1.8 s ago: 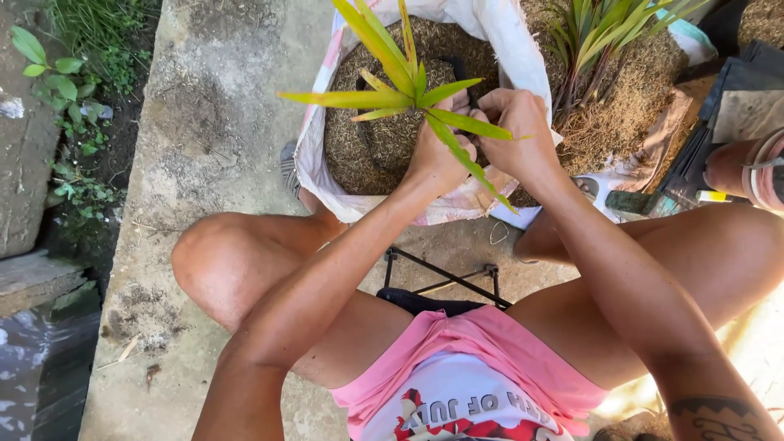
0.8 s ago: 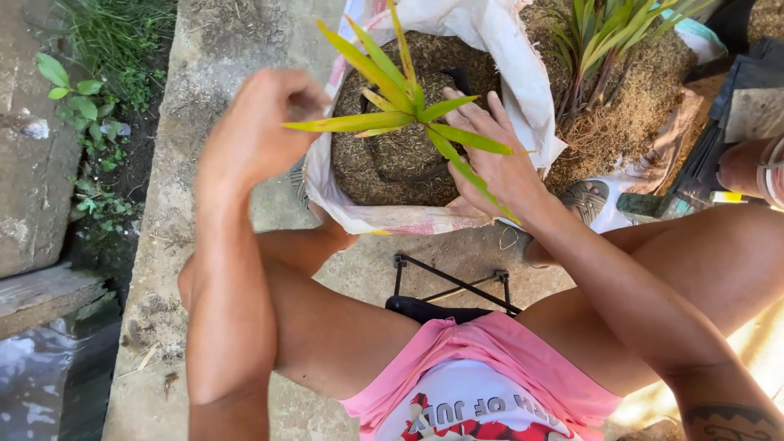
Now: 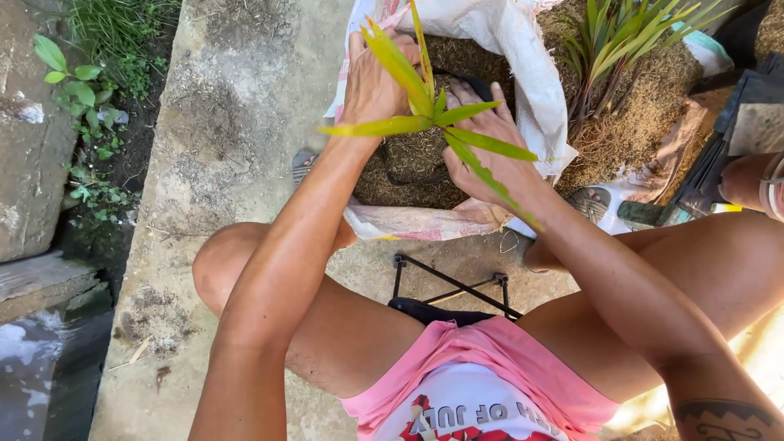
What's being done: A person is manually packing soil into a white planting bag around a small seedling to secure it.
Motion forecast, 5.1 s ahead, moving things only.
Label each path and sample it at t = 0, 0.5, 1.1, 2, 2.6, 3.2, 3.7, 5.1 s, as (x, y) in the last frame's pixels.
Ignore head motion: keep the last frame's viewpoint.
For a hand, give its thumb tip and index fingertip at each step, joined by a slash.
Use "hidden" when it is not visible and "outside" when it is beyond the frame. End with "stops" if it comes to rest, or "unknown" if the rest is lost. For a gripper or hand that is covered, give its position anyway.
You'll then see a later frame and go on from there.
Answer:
left hand: (412, 64)/(411, 80) (407, 60)/(410, 80) (386, 70)/(394, 70) (357, 87)/(366, 111) (359, 114)/(370, 115) (381, 112)/(367, 99) (368, 137)/(372, 127) (390, 166)/(383, 176)
right hand: (451, 144)/(438, 101) (448, 133)/(446, 122) (437, 130)/(434, 119) (450, 141)/(430, 127) (432, 226)/(416, 162) (384, 174)/(373, 139) (393, 178)/(382, 163) (401, 137)/(392, 156)

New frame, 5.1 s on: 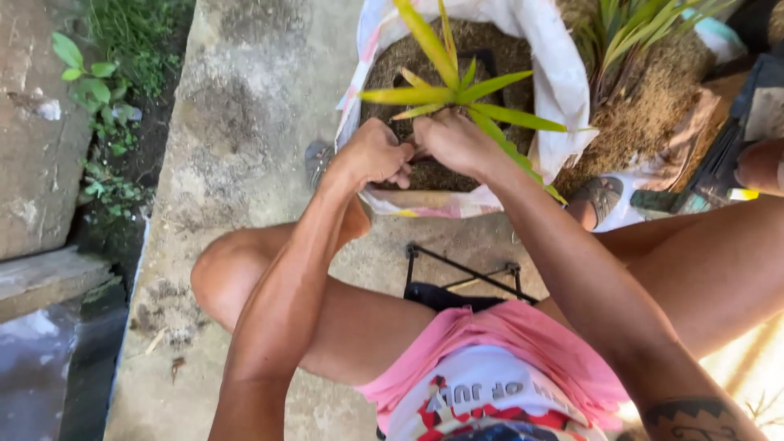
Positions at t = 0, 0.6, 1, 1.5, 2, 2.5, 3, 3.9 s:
left hand: (409, 151)/(401, 161) (421, 163)/(426, 180) (430, 160)/(426, 182) (463, 171)/(489, 133) (484, 137)/(499, 134) (499, 130)/(493, 100) (491, 146)/(501, 103) (499, 169)/(506, 114)
right hand: (422, 120)/(411, 141) (451, 163)/(443, 176) (459, 161)/(449, 162) (503, 125)/(510, 145) (498, 125)/(505, 145) (506, 116)/(507, 128) (515, 109)/(512, 120) (517, 111)/(513, 120)

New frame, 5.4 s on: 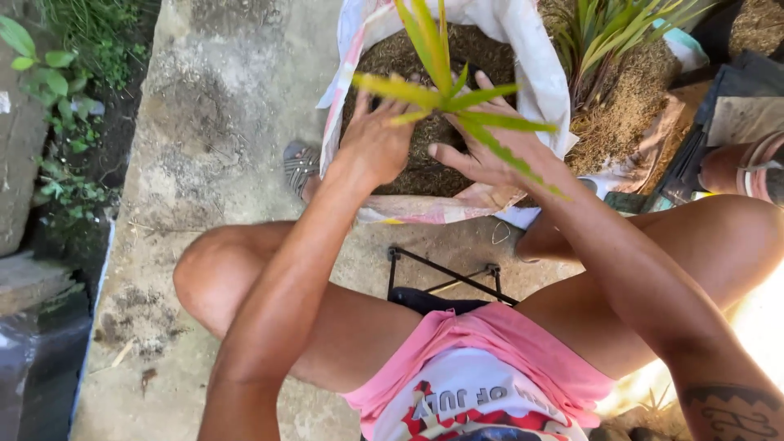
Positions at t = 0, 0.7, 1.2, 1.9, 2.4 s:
left hand: (399, 134)/(434, 96) (403, 128)/(432, 93) (402, 133)/(433, 105) (401, 147)/(427, 115) (332, 140)/(384, 107)
right hand: (432, 153)/(427, 88) (438, 163)/(435, 92) (440, 163)/(438, 100) (431, 169)/(437, 118) (549, 2)/outside

